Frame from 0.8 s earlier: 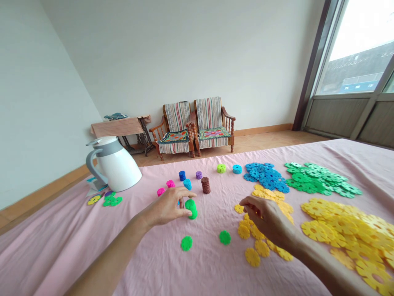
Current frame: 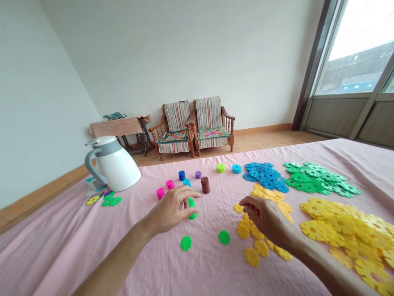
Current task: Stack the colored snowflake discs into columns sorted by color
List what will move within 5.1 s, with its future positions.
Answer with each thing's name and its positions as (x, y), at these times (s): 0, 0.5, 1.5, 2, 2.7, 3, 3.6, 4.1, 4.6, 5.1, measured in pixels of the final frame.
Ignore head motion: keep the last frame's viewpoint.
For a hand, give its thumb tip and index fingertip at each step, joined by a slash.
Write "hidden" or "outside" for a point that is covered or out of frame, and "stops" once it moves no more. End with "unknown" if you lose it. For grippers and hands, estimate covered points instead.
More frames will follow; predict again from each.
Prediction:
green snowflake disc: (225, 238) (225, 238) (190, 200) stops
green snowflake disc: (186, 243) (186, 243) (186, 243) (186, 243) (186, 243) (186, 243) (186, 243) (186, 243) (186, 243) (184, 220)
left hand: (198, 210)/(203, 201) (225, 247)/(229, 242) (188, 204)/(191, 198) (175, 215)/(182, 218) (180, 223)/(189, 225) (181, 222)/(189, 225) (180, 221)/(189, 224) (180, 220)/(189, 223) (183, 252)/(191, 233) (178, 228)/(184, 220)
right hand: (248, 207)/(240, 209) (247, 208)/(240, 209) (248, 208)/(240, 210) (241, 210)/(234, 213) (207, 209)/(195, 210) (206, 210)/(196, 213) (206, 211)/(196, 214) (206, 211)/(197, 213) (216, 207)/(206, 204) (239, 210)/(230, 207)

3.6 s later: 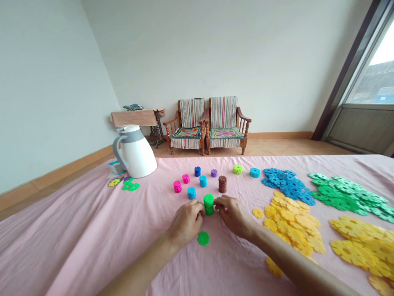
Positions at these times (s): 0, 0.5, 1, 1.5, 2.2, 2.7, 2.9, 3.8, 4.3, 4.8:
green snowflake disc: (203, 238) (203, 238) (203, 238) (203, 215) (209, 196) stops
pile of small yellow discs: (292, 222) (292, 222) (292, 222) (292, 222) (292, 222) (292, 222) (292, 222) (292, 222) (302, 195) (306, 191)
left hand: (196, 215)/(205, 219) (196, 214)/(205, 218) (200, 245)/(209, 229) (197, 221)/(204, 215) (204, 199)/(208, 192) (230, 273)/(237, 285) (230, 269)/(234, 282) (259, 272)/(261, 258) (258, 245)/(266, 228) (271, 252)/(270, 222)
right hand: (222, 210)/(213, 211) (223, 210)/(214, 210) (234, 207)/(223, 202) (260, 214)/(249, 210) (264, 212)/(254, 209) (276, 243)/(268, 217) (302, 271)/(296, 232) (313, 263)/(301, 233) (279, 248)/(270, 215) (284, 253)/(269, 226)

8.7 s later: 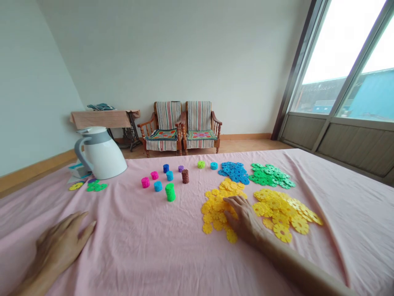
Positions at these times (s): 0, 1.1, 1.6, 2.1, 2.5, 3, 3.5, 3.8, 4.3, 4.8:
yellow snowflake disc: hidden hidden (208, 193) (201, 191) (195, 192) stops
right hand: (228, 211)/(223, 203) (198, 192)/(193, 184) (211, 194)/(208, 192) (204, 189)/(204, 190) (204, 185)/(202, 188) (225, 196)/(223, 199) (194, 194)/(186, 195) (187, 189)/(178, 189) (185, 189)/(176, 190) (225, 193)/(221, 194)

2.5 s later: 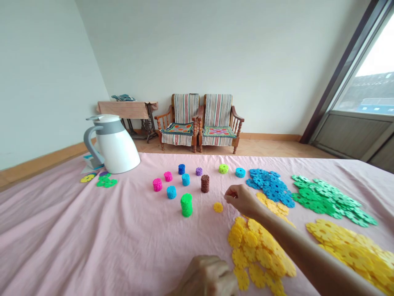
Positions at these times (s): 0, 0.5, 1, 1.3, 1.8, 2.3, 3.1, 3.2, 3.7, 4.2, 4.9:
yellow snowflake disc: hidden hidden hidden hidden hidden hidden (235, 239) (234, 240) (229, 240) (223, 234) (221, 205)
left hand: (237, 295)/outside (190, 216)/(194, 219) (166, 208)/(172, 215) (169, 210)/(177, 215) (171, 208)/(179, 214) (196, 239)/(207, 247) (235, 246)/(235, 239) (233, 248)/(234, 239) (226, 242)/(231, 240) (216, 240)/(222, 233) (216, 208)/(220, 206)
right hand: (229, 198)/(227, 202) (265, 224)/(260, 227) (220, 213)/(207, 212) (209, 204)/(196, 201) (206, 204)/(194, 202) (265, 219)/(257, 217) (277, 220)/(265, 218) (279, 219)/(267, 217) (280, 221)/(268, 219) (278, 223)/(267, 223) (279, 224)/(268, 224)

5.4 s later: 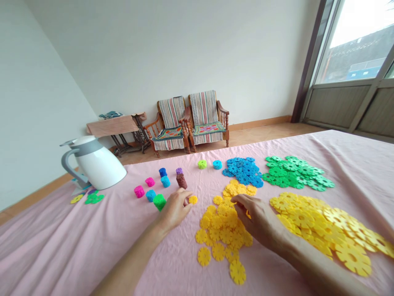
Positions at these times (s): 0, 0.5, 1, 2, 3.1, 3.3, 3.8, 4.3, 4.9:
yellow snowflake disc: (205, 223) (205, 222) (192, 198) (192, 198) hidden hidden hidden hidden hidden
yellow snowflake disc: hidden hidden (208, 216) (207, 216) (192, 199) (192, 199) hidden hidden hidden
yellow snowflake disc: (201, 236) (201, 236) (201, 236) (201, 236) (201, 236) (198, 235) (192, 208) (192, 200) (190, 204)
left hand: (189, 204)/(195, 200) (205, 230)/(206, 222) (192, 201)/(195, 196) (204, 224)/(210, 218) (197, 237)/(202, 227) (196, 246)/(202, 232) (190, 217)/(194, 209) (187, 200)/(192, 199) (190, 209)/(189, 206)

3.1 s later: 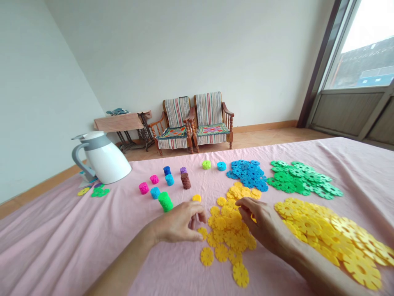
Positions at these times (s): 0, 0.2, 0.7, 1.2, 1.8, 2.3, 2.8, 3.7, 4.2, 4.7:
yellow snowflake disc: (202, 234) (202, 234) (197, 208) (196, 200) (193, 204) (197, 196) stops
yellow snowflake disc: (207, 257) (207, 257) (207, 257) (207, 257) (207, 257) (207, 257) (207, 257) (207, 257) (206, 255) (194, 231)
left hand: (201, 237)/(205, 227) (199, 245)/(206, 232) (194, 216)/(199, 208) (191, 199)/(196, 198) (194, 208)/(193, 205) (198, 199)/(201, 196) (199, 203)/(205, 190) (199, 206)/(202, 201) (203, 267)/(207, 255) (192, 239)/(195, 231)
right hand: (242, 209)/(237, 211) (242, 209)/(236, 211) (241, 211)/(234, 212) (239, 211)/(234, 213) (239, 211)/(234, 213) (238, 213)/(232, 214) (238, 213)/(232, 215) (240, 212)/(233, 213) (237, 217)/(231, 215) (238, 223)/(230, 217)

